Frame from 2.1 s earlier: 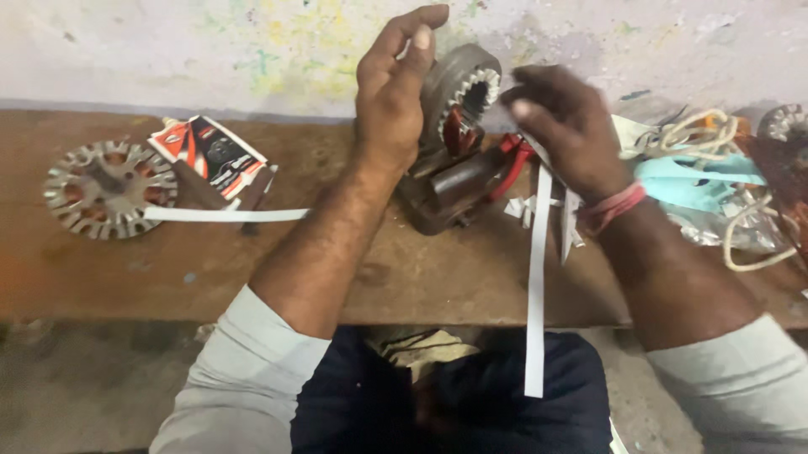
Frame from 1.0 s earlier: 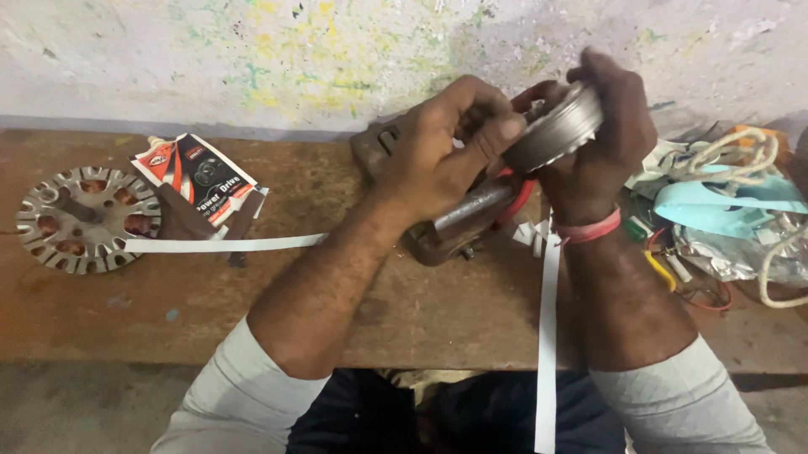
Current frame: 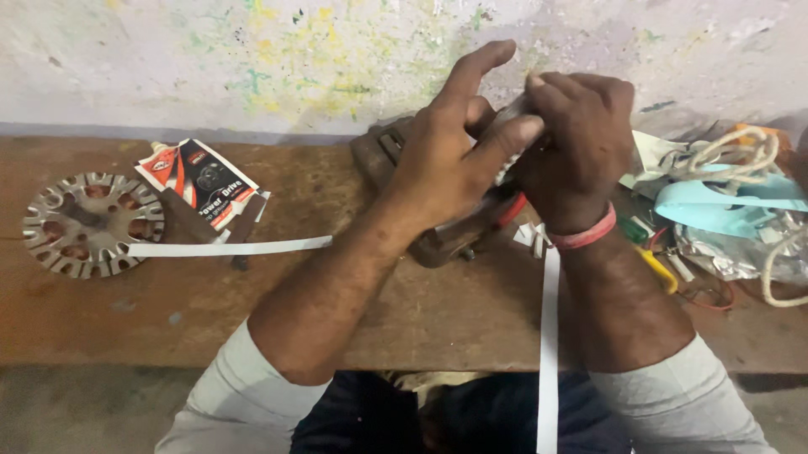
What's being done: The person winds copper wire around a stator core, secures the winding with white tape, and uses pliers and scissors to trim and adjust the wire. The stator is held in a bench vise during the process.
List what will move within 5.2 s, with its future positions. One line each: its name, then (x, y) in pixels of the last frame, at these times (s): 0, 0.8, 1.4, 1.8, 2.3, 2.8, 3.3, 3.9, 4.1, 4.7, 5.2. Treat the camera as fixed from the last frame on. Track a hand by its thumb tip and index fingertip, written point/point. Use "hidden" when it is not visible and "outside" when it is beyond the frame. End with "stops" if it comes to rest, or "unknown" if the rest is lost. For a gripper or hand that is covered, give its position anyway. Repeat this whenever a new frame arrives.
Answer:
stator core with copper windings: (515, 126) (492, 127) (474, 147) (473, 149) (484, 148) (485, 150) (491, 155) (488, 154) (487, 155) (482, 155) (480, 156)
left hand: (533, 130)/(502, 46) (486, 107)/(473, 46) (457, 82)/(474, 74) (455, 93)/(471, 78) (457, 82)/(463, 72) (463, 100)/(467, 63) (465, 104)/(465, 62) (454, 106)/(459, 78) (449, 111)/(454, 82) (443, 131)/(447, 85) (437, 135)/(447, 88)
right hand: (517, 105)/(537, 73) (511, 121)/(521, 100) (527, 145)/(513, 120) (547, 135)/(518, 119) (500, 230)/(511, 233) (470, 264)/(484, 250) (471, 270)/(485, 254) (473, 268)/(484, 253) (473, 263)/(486, 255) (475, 265)/(488, 252) (477, 270)/(486, 250)

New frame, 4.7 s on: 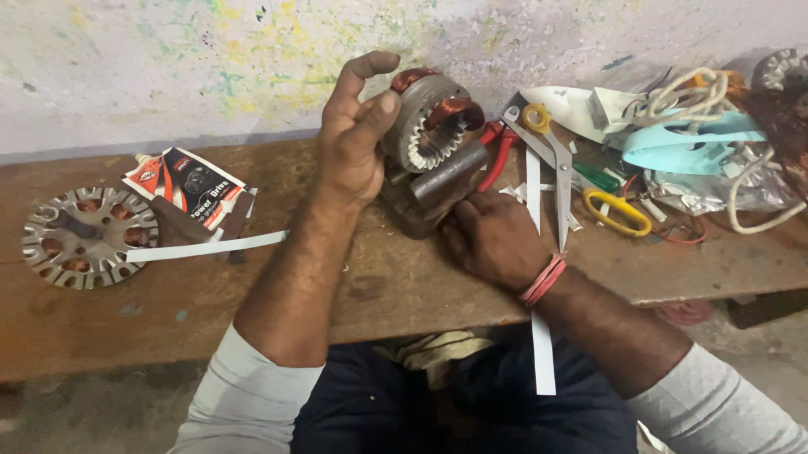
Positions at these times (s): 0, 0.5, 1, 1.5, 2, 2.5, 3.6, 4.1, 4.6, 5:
yellow-handled scissors: (564, 166) (564, 166) (564, 166) (564, 166) (564, 166) (564, 166) (564, 166) (556, 160) (556, 154) (617, 111)
left hand: (391, 101)/(392, 61) (387, 107)/(393, 64) (385, 108)/(397, 66) (386, 107)/(397, 64) (383, 106)/(396, 65) (382, 107)/(393, 61) (391, 121)/(395, 54) (393, 127)/(395, 51) stops
right hand: (447, 230)/(458, 216) (449, 233)/(455, 214) (449, 233)/(459, 216) (450, 231)/(463, 209) (444, 226)/(450, 220) (443, 238)/(453, 215) (451, 219)/(449, 208) (544, 200)/(576, 170) (549, 181)/(575, 170) (595, 134)/(597, 121)

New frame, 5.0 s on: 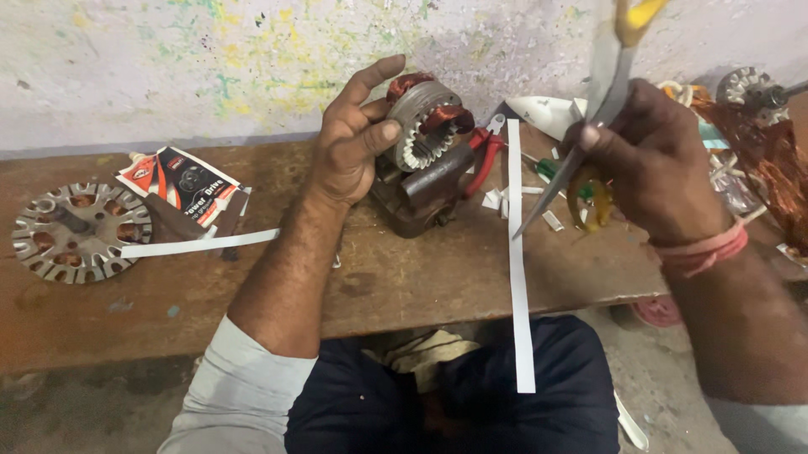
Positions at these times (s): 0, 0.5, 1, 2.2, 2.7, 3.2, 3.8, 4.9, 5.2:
stator core with copper windings: (428, 122) (428, 120) (428, 123) (425, 121) (428, 124) (421, 125) (412, 120) stops
yellow-handled scissors: (600, 113) (398, 206) (356, 217) (467, 161) (475, 148) (496, 134) (465, 141) (491, 140) (489, 145)
left hand: (397, 127)/(398, 60) (394, 122)/(401, 60) (393, 127)/(398, 62) (393, 125)/(400, 62) (374, 113)/(398, 69) (367, 119)/(393, 73) (423, 138)/(387, 75) (423, 219)/(421, 213) (393, 186)/(375, 164)
right hand: (580, 134)/(582, 122) (428, 222)/(423, 202) (405, 232)/(401, 207) (461, 188)/(466, 153) (467, 178)/(486, 164) (468, 159)/(515, 82) (468, 143)/(479, 44) (480, 150)/(471, 74) (473, 133)/(488, 102)

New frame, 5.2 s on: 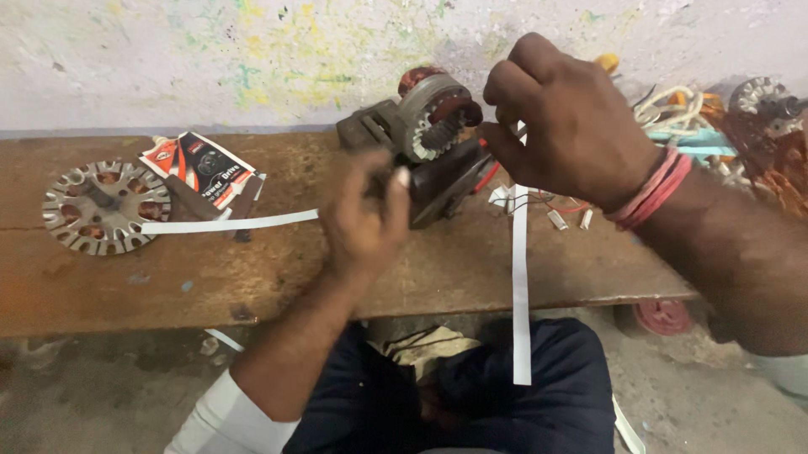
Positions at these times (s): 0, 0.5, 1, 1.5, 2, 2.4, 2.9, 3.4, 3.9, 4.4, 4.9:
yellow-handled scissors: (505, 141) (476, 162) (503, 151) (505, 159) (592, 98) (575, 131) (553, 175) stops
dark metal bench vise: (414, 170) (405, 173) (402, 169) (399, 171) (396, 174) (394, 173) (398, 174) (406, 165) (407, 166) (407, 173) (431, 169)
left hand: (408, 183)/(392, 160) (414, 179)/(398, 151) (415, 181)/(395, 146) (413, 179)/(393, 149) (411, 181)/(392, 144) (412, 179)/(391, 143) (426, 188)/(397, 145) (437, 161)/(402, 131) (442, 166)/(397, 128) (440, 186)/(400, 128) (429, 149)/(401, 95)
right hand: (489, 133)/(504, 104) (489, 121)/(498, 122) (543, 100)/(545, 91) (553, 102)/(557, 97) outside (483, 166)/(457, 128) (485, 139)/(475, 117) (477, 154)/(463, 143) (477, 143)/(468, 140) (478, 143)/(470, 139) (474, 149)/(479, 125)

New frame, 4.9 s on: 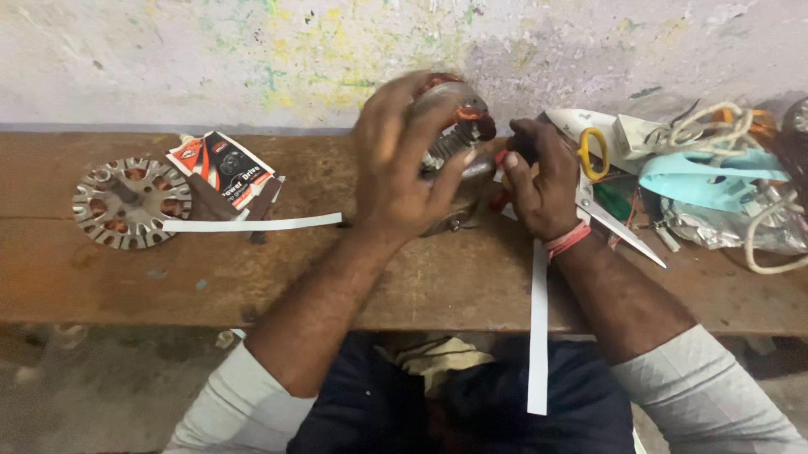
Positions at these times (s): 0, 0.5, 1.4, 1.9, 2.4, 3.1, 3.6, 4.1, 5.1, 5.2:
loop of copper wire: hidden hidden hidden hidden hidden hidden hidden (737, 123) (529, 255) (523, 249)
left hand: (463, 153)/(439, 97) (457, 124)/(467, 106) (467, 111)/(476, 90) (380, 140)/(369, 113) (397, 151)/(390, 140) (395, 150)/(387, 150) (389, 149)/(382, 150) (450, 208)/(444, 193) (466, 243)/(484, 264) (463, 250)/(485, 272)
right hand: (510, 154)/(517, 130) (501, 160)/(513, 126) (494, 131)/(495, 110) unknown

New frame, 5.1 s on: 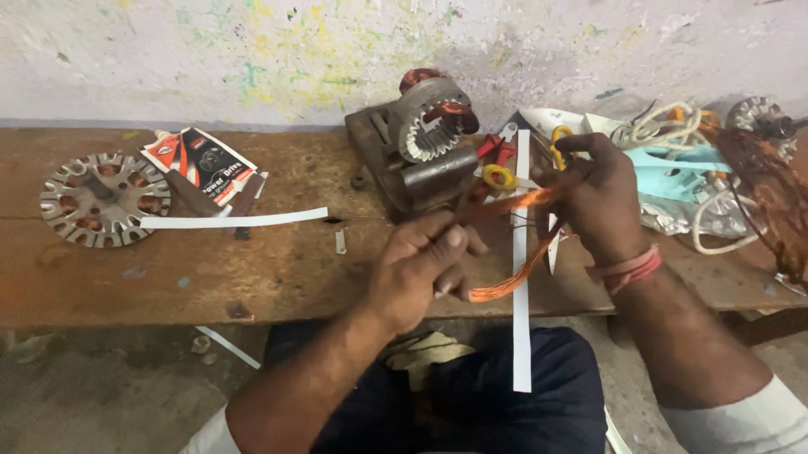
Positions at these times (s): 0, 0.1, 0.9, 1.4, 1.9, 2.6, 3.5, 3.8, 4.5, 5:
loop of copper wire: (511, 242) (506, 236) (453, 224) (457, 226) (476, 219) (472, 227) (470, 215) (473, 210) (503, 176) (499, 179)
left hand: (455, 231)/(472, 251) (455, 236)/(475, 257) (403, 179)/(416, 208) (410, 177)/(414, 208) (403, 183)/(410, 212) (433, 176)/(433, 201) (409, 169)/(409, 197) (431, 173)/(433, 192) (419, 145)/(430, 173) (416, 162)/(430, 195)
right hand: (551, 177)/(562, 149) (544, 174)/(561, 150) (509, 233)/(510, 143) (484, 200)/(465, 176) (554, 197)/(544, 200) (487, 212)/(479, 167) (547, 196)/(520, 167) (543, 196)/(519, 168) (462, 239)/(461, 228) (507, 218)/(524, 215)

